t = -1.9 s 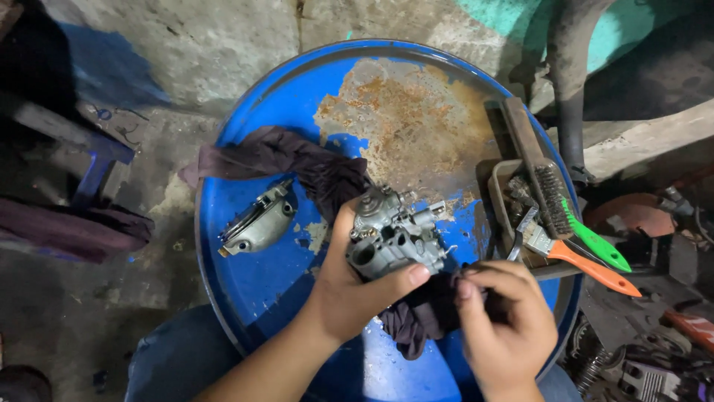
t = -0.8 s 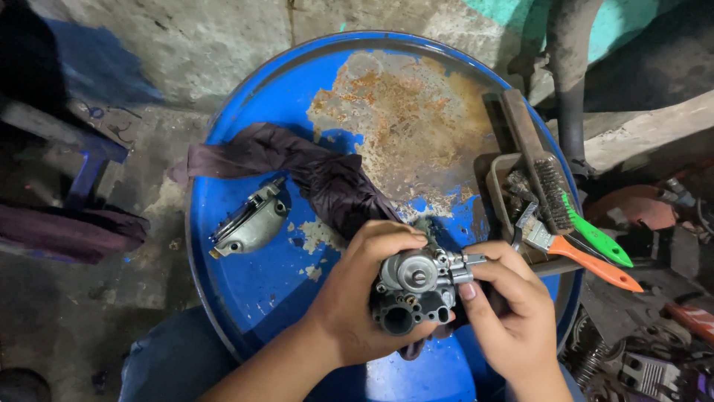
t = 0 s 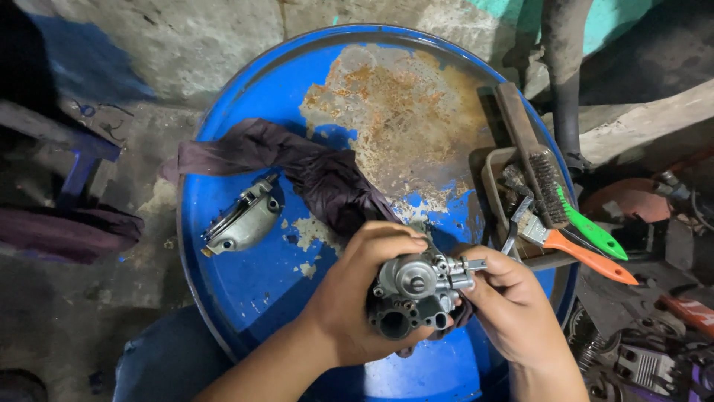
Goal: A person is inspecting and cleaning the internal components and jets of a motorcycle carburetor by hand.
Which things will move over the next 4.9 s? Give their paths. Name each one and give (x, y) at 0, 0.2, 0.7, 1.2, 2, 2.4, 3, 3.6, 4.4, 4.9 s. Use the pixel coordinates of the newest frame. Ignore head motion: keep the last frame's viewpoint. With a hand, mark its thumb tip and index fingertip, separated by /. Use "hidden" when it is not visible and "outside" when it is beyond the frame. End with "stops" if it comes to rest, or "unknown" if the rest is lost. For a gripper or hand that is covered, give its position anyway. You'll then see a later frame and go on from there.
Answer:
silver metal carburetor body: (417, 290) (418, 292) (421, 290) (422, 281) (417, 276) (418, 277) (408, 265) (418, 271) stops
left hand: (431, 329)/(420, 249) (432, 332)/(420, 251) (433, 327)/(424, 251) (427, 315)/(426, 242) (414, 299)/(425, 240) (416, 294)/(422, 236) (418, 291)/(407, 222) (413, 292)/(418, 235) (424, 301)/(417, 231) (424, 293)/(425, 237)
right hand: (461, 277)/(450, 273) (461, 283)/(455, 279) (472, 255)/(464, 250) (562, 253)/(563, 245) (454, 308)/(460, 279) (450, 299)/(431, 284) (431, 296)/(422, 270) (431, 299)/(423, 279) (455, 273)/(451, 262) (431, 294)/(431, 283)

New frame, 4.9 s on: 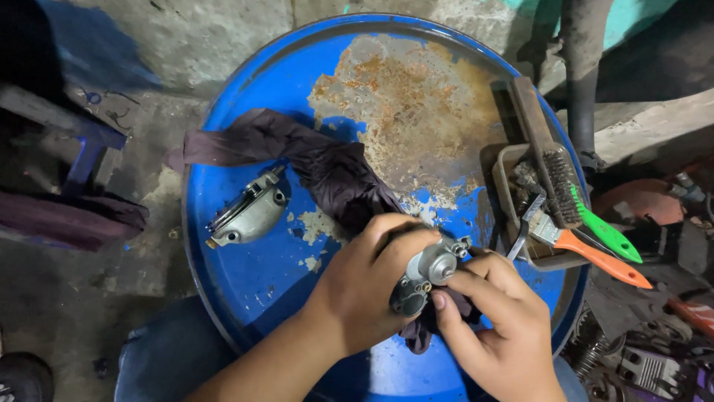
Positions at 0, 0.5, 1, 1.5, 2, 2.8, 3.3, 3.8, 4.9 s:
silver metal carburetor body: (427, 274) (419, 265) (413, 258) (426, 270) (429, 274) (451, 281) (438, 298) (433, 278) (435, 270)
dark purple rag: (343, 180) (342, 181) (343, 180) (344, 181) (347, 183) (342, 194) (342, 193) (345, 187) (342, 188)
left hand: (432, 291)/(434, 235) (428, 286)/(422, 222) (428, 283)/(415, 218) (426, 285)/(433, 235) (432, 286)/(435, 238) (449, 291)/(456, 239) (437, 293)/(451, 264) (445, 301)/(444, 244) (440, 294)/(440, 235)
right hand: (439, 293)/(439, 281) (437, 294)/(430, 270) (452, 275)/(445, 267) (442, 285)/(445, 277) (441, 296)/(440, 283) (464, 307)/(455, 297) (451, 307)/(446, 300) (466, 286)/(448, 281) (450, 286)/(444, 275)

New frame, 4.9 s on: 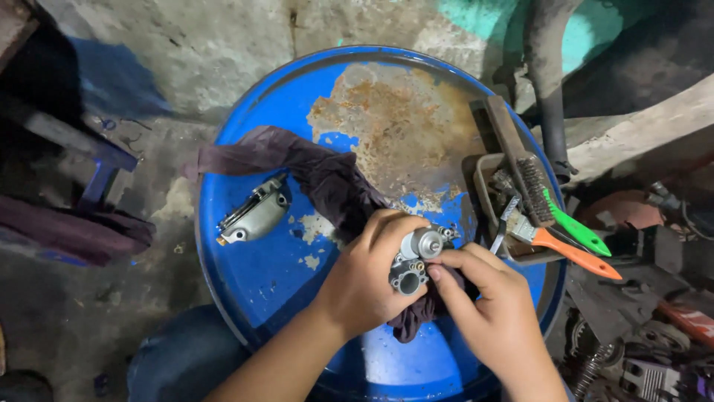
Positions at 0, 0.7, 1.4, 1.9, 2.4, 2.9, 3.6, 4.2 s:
silver metal carburetor body: (419, 256) (422, 266) (424, 266) (421, 264) (430, 272) (425, 263) (419, 260) (419, 258)
left hand: (425, 278)/(423, 224) (430, 284)/(431, 235) (427, 288)/(432, 237) (425, 277)/(429, 234) (431, 281)/(439, 244) (430, 279)/(432, 235) (421, 277)/(422, 227) (430, 282)/(427, 225)
right hand: (434, 272)/(429, 262) (432, 284)/(433, 277) (429, 286)/(446, 293) (436, 290)/(426, 276) (446, 284)/(445, 296) (458, 285)/(444, 285) (435, 283)/(429, 268) (479, 260)/(474, 261)

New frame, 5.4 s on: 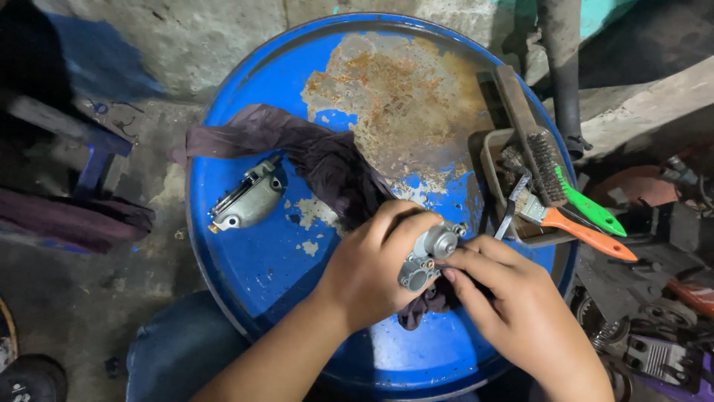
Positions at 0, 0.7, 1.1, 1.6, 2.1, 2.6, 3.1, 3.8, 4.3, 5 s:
silver metal carburetor body: (430, 254) (425, 246) (423, 242) (425, 247) (419, 241) (422, 242) (421, 244) (418, 239) (417, 240) (423, 244)
left hand: (432, 272)/(435, 222) (429, 265)/(427, 211) (426, 267)/(425, 208) (428, 265)/(429, 215) (428, 259)/(423, 209) (428, 257)/(426, 208) (427, 257)/(426, 210) (422, 255)/(422, 207) (421, 252)/(421, 205) (429, 254)/(430, 213)
right hand: (450, 276)/(437, 263) (445, 276)/(432, 254) (446, 257)/(450, 244) (439, 270)/(433, 259) (438, 250)/(441, 244) (446, 265)/(430, 249) (436, 261)/(435, 250) (449, 264)/(454, 236) (431, 257)/(431, 245) (443, 255)/(438, 248)

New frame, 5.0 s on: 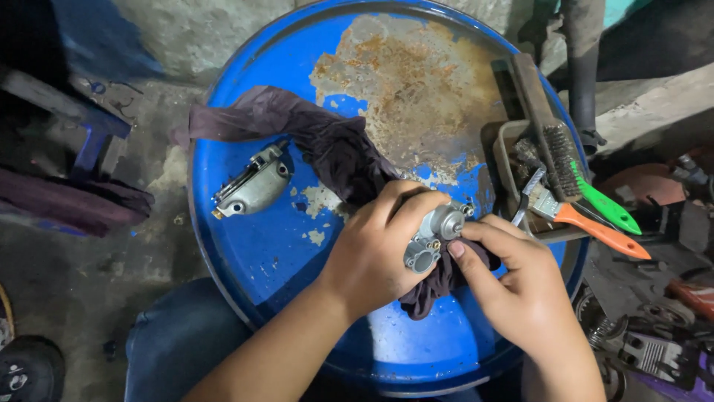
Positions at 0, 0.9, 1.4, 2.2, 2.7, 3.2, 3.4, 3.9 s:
silver metal carburetor body: (435, 234) (422, 220) (426, 235) (428, 238) (433, 245) (429, 238) (429, 235) (434, 239)
left hand: (441, 245)/(444, 202) (448, 253)/(424, 182) (451, 268)/(434, 191) (458, 274)/(444, 200) (439, 262)/(446, 207) (438, 248)/(439, 199) (438, 247)/(438, 196) (443, 253)/(447, 204)
right hand: (455, 247)/(449, 239) (500, 248)/(492, 247) (548, 249)/(547, 247) (508, 261)/(498, 239) (443, 274)/(449, 250) (442, 255)/(446, 243) (442, 266)/(441, 241) (453, 260)/(446, 242)

